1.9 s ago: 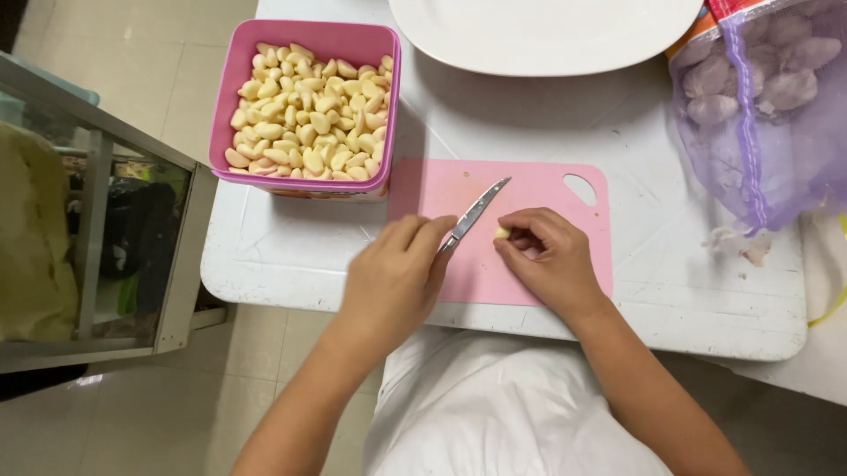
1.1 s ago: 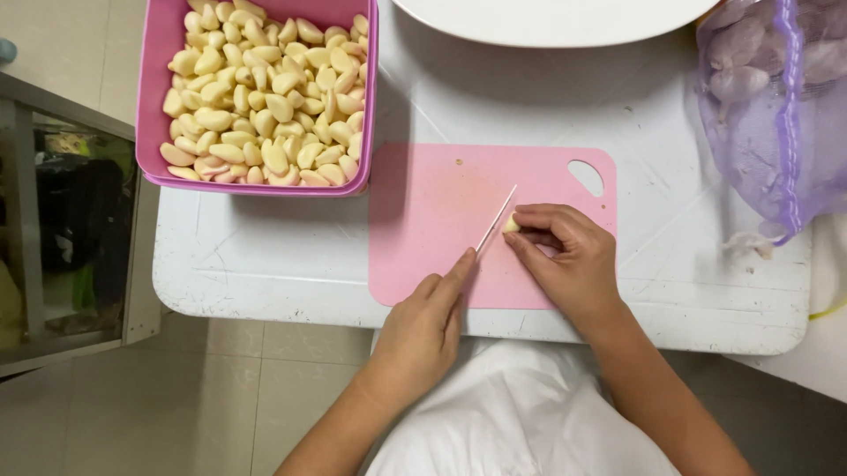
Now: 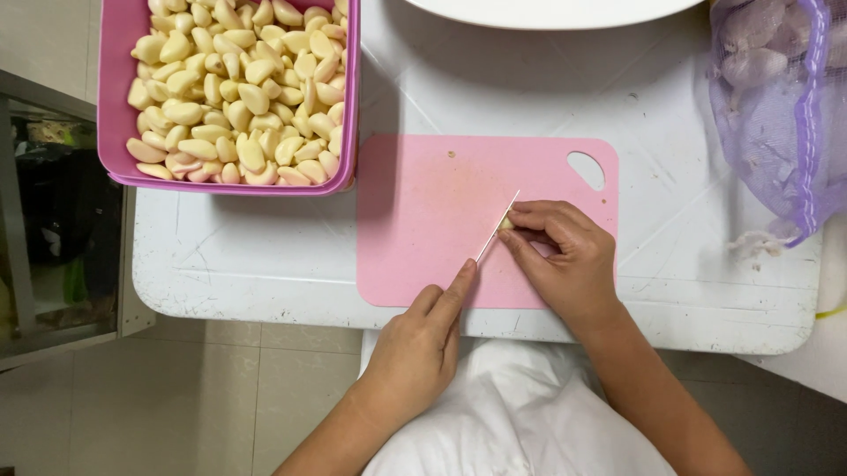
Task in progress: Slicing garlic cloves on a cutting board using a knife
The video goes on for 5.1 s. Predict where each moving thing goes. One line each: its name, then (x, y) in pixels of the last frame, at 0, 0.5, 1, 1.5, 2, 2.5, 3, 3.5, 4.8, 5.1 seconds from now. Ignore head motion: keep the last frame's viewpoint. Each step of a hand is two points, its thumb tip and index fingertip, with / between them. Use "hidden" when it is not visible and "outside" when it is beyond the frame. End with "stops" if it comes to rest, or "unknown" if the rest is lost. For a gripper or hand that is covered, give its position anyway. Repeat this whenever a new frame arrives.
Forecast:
small knife with dark handle: (483, 251) (484, 247) (497, 229) (521, 194) (540, 163) stops
peeled garlic clove: (506, 223) (506, 222) (521, 205) (543, 176) (560, 148) stops
pink cutting board: (487, 221) (487, 221) (488, 222) (496, 203) (513, 177) stops
left hand: (454, 320)/(468, 263) (455, 319)/(470, 259) (463, 302)/(482, 239) (485, 252)/(509, 202) (502, 217)/(525, 174) (504, 214)/(525, 180) (504, 217)/(524, 185) stops
right hand: (503, 231)/(511, 222) (503, 230)/(511, 222) (518, 214)/(524, 203) (539, 184)/(549, 168) (555, 157)/(567, 142) stops

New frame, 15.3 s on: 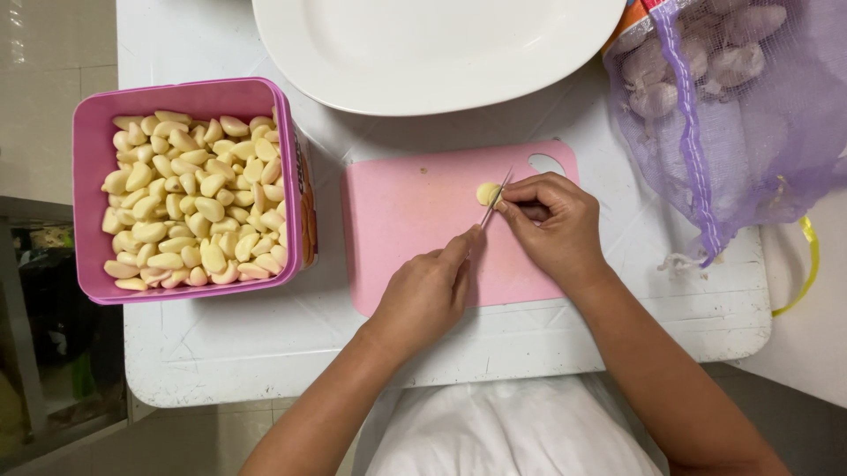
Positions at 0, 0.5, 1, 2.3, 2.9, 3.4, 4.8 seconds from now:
left hand: (463, 268)/(474, 237) (454, 272)/(466, 239) (457, 273)/(472, 232) (459, 276)/(473, 241) (467, 264)/(480, 227) (464, 271)/(477, 229) (456, 285)/(470, 249)

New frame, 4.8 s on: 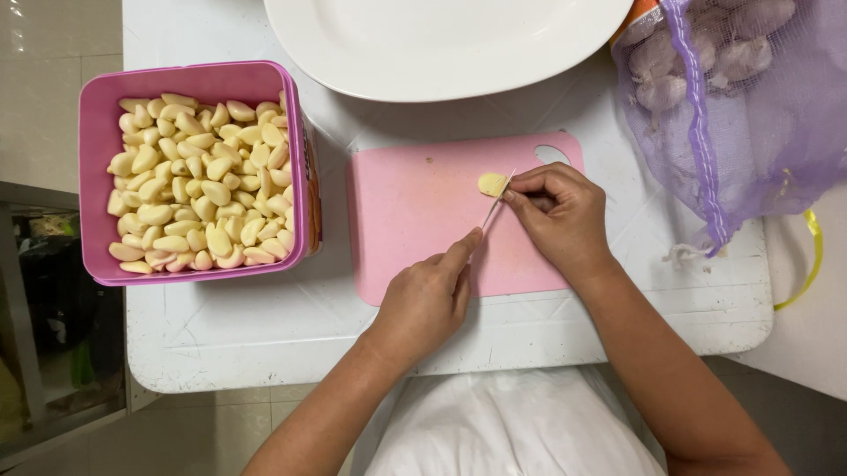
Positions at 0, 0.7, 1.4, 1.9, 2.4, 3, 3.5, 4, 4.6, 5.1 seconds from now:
small knife with dark handle: (486, 221) (494, 208) (477, 226) (484, 225) (489, 217) (495, 206) (489, 213) (468, 205) (457, 210) (484, 221)
peeled garlic clove: (506, 189) (511, 183) (507, 198) (507, 200) (507, 190) (507, 188) (506, 196) (507, 234) (520, 251) (592, 265)
left hand: (461, 274)/(475, 239) (472, 255)/(484, 222) (456, 264)/(470, 235) (459, 280)/(472, 244) (465, 270)/(477, 236) (477, 254)/(487, 220) (460, 271)/(476, 229) (433, 253)/(453, 224) (438, 260)/(449, 231) (458, 264)/(476, 238)
right hand: (506, 192)/(513, 185) (507, 191)/(512, 182) (509, 192)/(512, 184) (508, 191)/(514, 185) (509, 192)/(513, 186) (509, 190)/(512, 182) (504, 194)/(507, 180) (502, 207)/(511, 188) (516, 203)/(515, 189) (533, 189)/(542, 164)

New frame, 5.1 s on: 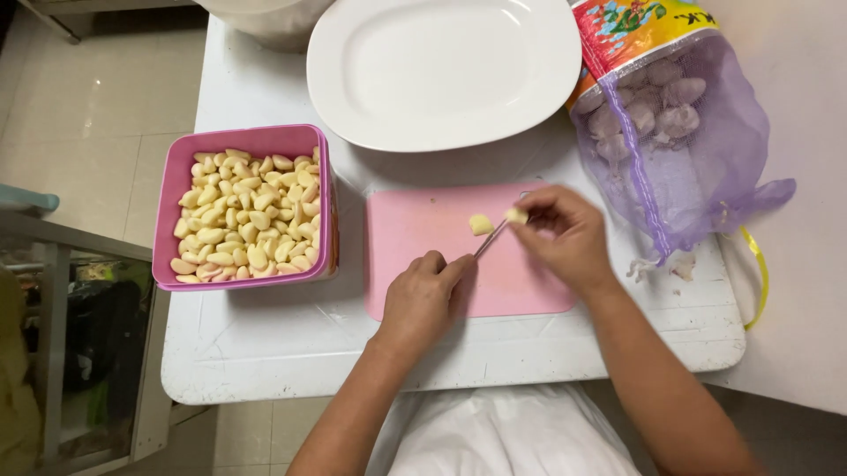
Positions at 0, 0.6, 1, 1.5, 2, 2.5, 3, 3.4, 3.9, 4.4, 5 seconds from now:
small knife with dark handle: (478, 254) (467, 261) (459, 268) stops
peeled garlic clove: (516, 216) (505, 98) (496, 91) (484, 82) (408, 102) stops
pink tub of peeled garlic: (245, 208) (245, 208) (245, 208) (249, 212) (207, 299) (204, 306) stops
white oval plate: (443, 61) (443, 61) (443, 61) (444, 53) (423, 66) (409, 98) (506, 216) (552, 283) (561, 278) (481, 193) (437, 126)
red basket of peeled garlic: hidden hidden hidden hidden outside outside outside (439, 40) (354, 100) (265, 121) (241, 117)
left hand: (454, 285)/(469, 262) (437, 284)/(453, 262) (199, 253)/(168, 227) (156, 268)/(151, 225) (111, 356)/(102, 313) (98, 341)/(95, 314) (287, 164)/(297, 133) (385, 102)/(384, 88) (257, 105)/(283, 96) (176, 156)/(181, 144) (260, 145)/(246, 102)
right hand: (512, 218)/(518, 198) (549, 90)/(547, 79) (548, 91)/(548, 79) (558, 87)/(573, 56) (533, 108)/(536, 83) (514, 146)/(525, 110) (645, 259)/(644, 210) (690, 313)/(685, 264) (714, 326)/(698, 282) (613, 237)/(607, 197) (546, 163)/(546, 140)

